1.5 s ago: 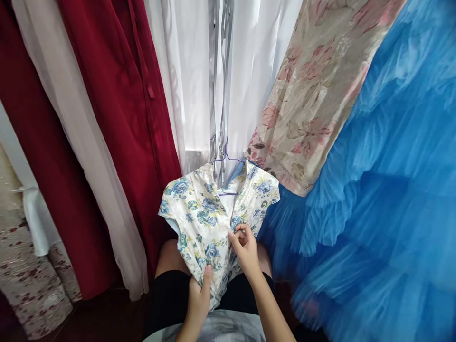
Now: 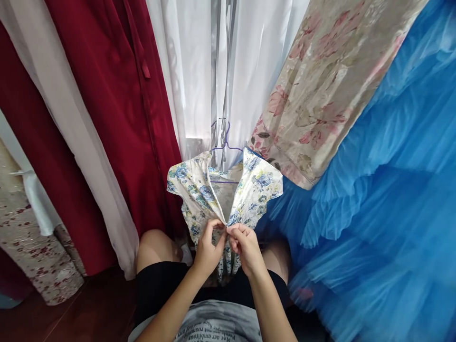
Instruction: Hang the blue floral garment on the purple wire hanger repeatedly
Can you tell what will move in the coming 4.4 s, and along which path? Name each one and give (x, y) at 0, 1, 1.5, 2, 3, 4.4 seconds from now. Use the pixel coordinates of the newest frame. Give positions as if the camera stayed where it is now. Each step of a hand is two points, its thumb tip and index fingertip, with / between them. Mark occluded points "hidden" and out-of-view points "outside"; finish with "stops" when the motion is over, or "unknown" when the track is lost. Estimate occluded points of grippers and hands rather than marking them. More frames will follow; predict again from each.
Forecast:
blue floral garment: (222, 214) (222, 196) (228, 207) (233, 193) (232, 198) (231, 205)
left hand: (223, 231)/(222, 225) (232, 235)/(229, 236) (224, 173)/(223, 163) (227, 170)/(221, 164) (226, 169)/(226, 168) (189, 192)/(188, 196)
right hand: (227, 226)/(228, 233) (231, 156)/(231, 166) (230, 165)/(230, 170) outside/(334, 338) (266, 275)/(258, 276) (234, 200)/(231, 208)

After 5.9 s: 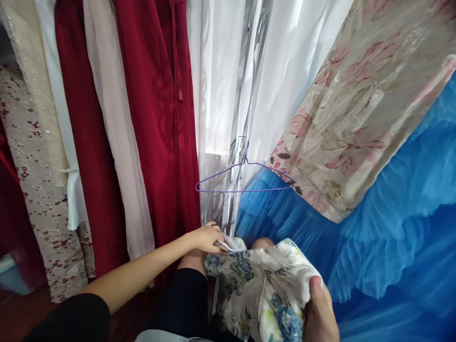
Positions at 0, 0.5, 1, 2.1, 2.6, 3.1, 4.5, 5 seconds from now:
blue floral garment: (260, 290) (230, 273) (231, 284) (229, 228) (233, 223) (233, 228) hidden hidden
left hand: (224, 252)/(221, 251) (186, 222)/(189, 229) (182, 222)/(181, 225) (215, 172)/(216, 175) (209, 167)/(206, 169) (211, 170)/(201, 179) unknown
right hand: (305, 274)/(285, 263) (254, 264)/(253, 256) (267, 261)/(261, 259) (281, 198)/(277, 188) (288, 199)/(282, 200) unknown

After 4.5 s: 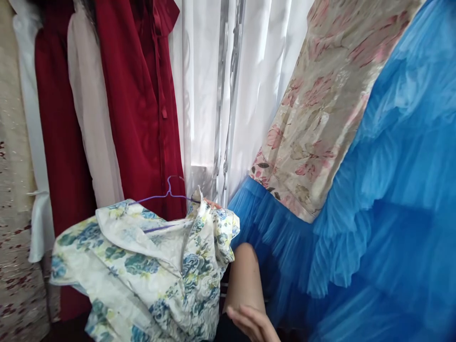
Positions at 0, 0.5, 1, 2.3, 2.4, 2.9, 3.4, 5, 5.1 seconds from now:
blue floral garment: hidden hidden hidden (210, 233) (210, 231) (210, 242) (216, 238) (238, 280) (245, 282)

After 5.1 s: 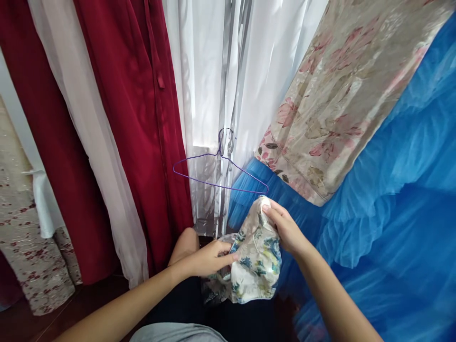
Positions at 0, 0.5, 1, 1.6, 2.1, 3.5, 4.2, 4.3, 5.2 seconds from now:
blue floral garment: (251, 258) (243, 271) (239, 240) (221, 224) (216, 207) (221, 217) (217, 223) (214, 221) (213, 227)
purple wire hanger: (221, 171) (221, 171) (221, 171) (221, 171) (221, 171) (244, 166) (231, 169) stops
left hand: (240, 254)/(236, 259) (234, 242)/(222, 246) (222, 229)/(206, 236) (176, 210)/(177, 216) (180, 156)/(182, 154) unknown
right hand: (259, 208)/(254, 209) (276, 254)/(269, 250) (276, 196)/(277, 191) (242, 172)/(244, 175) (245, 171)/(245, 177) (290, 184)/(286, 189) (277, 217)/(279, 216) (246, 230)/(243, 235) (229, 235)/(232, 247)

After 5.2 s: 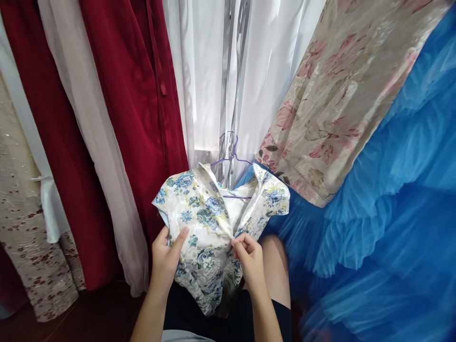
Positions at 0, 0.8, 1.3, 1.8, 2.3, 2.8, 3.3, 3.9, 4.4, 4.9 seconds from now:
blue floral garment: (216, 230) (230, 218) (229, 216) (230, 217) (227, 224) (226, 222) (231, 223) (233, 266) (268, 294) (225, 240)
left hand: (188, 229)/(180, 221) (235, 258)/(241, 260) (240, 257)/(246, 259) (237, 163)/(235, 167) (234, 185)/(242, 183) (223, 174)/(234, 171) (184, 203)/(177, 204) (241, 218)/(241, 222) (246, 313)/(240, 304) (170, 204)/(173, 206)
right hand: (232, 238)/(236, 250) (239, 263)/(248, 272) (235, 261)/(240, 265) (237, 273)/(251, 278) (238, 185)/(235, 196) (230, 191)/(234, 201) (227, 229)/(234, 240) (239, 244)/(230, 256) (276, 265)/(258, 255) (260, 214)/(259, 204)

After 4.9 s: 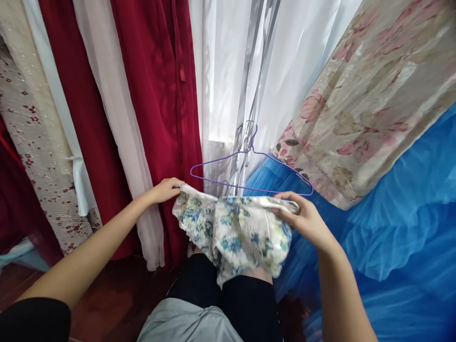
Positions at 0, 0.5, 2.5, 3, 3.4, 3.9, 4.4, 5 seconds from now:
blue floral garment: (235, 231) (230, 217) hidden hidden (215, 212) (223, 210) (217, 203) (224, 203)
purple wire hanger: (251, 171) (251, 171) hidden hidden (243, 163) stops
left hand: (184, 191)/(186, 193) (219, 160)/(216, 154) unknown
right hand: (275, 209)/(274, 200) (272, 195)/(269, 199) (278, 285)/(261, 247) (264, 266)/(249, 262) (235, 231)/(233, 238) (240, 228)/(241, 234) (241, 234)/(241, 246) (243, 237)/(244, 250)

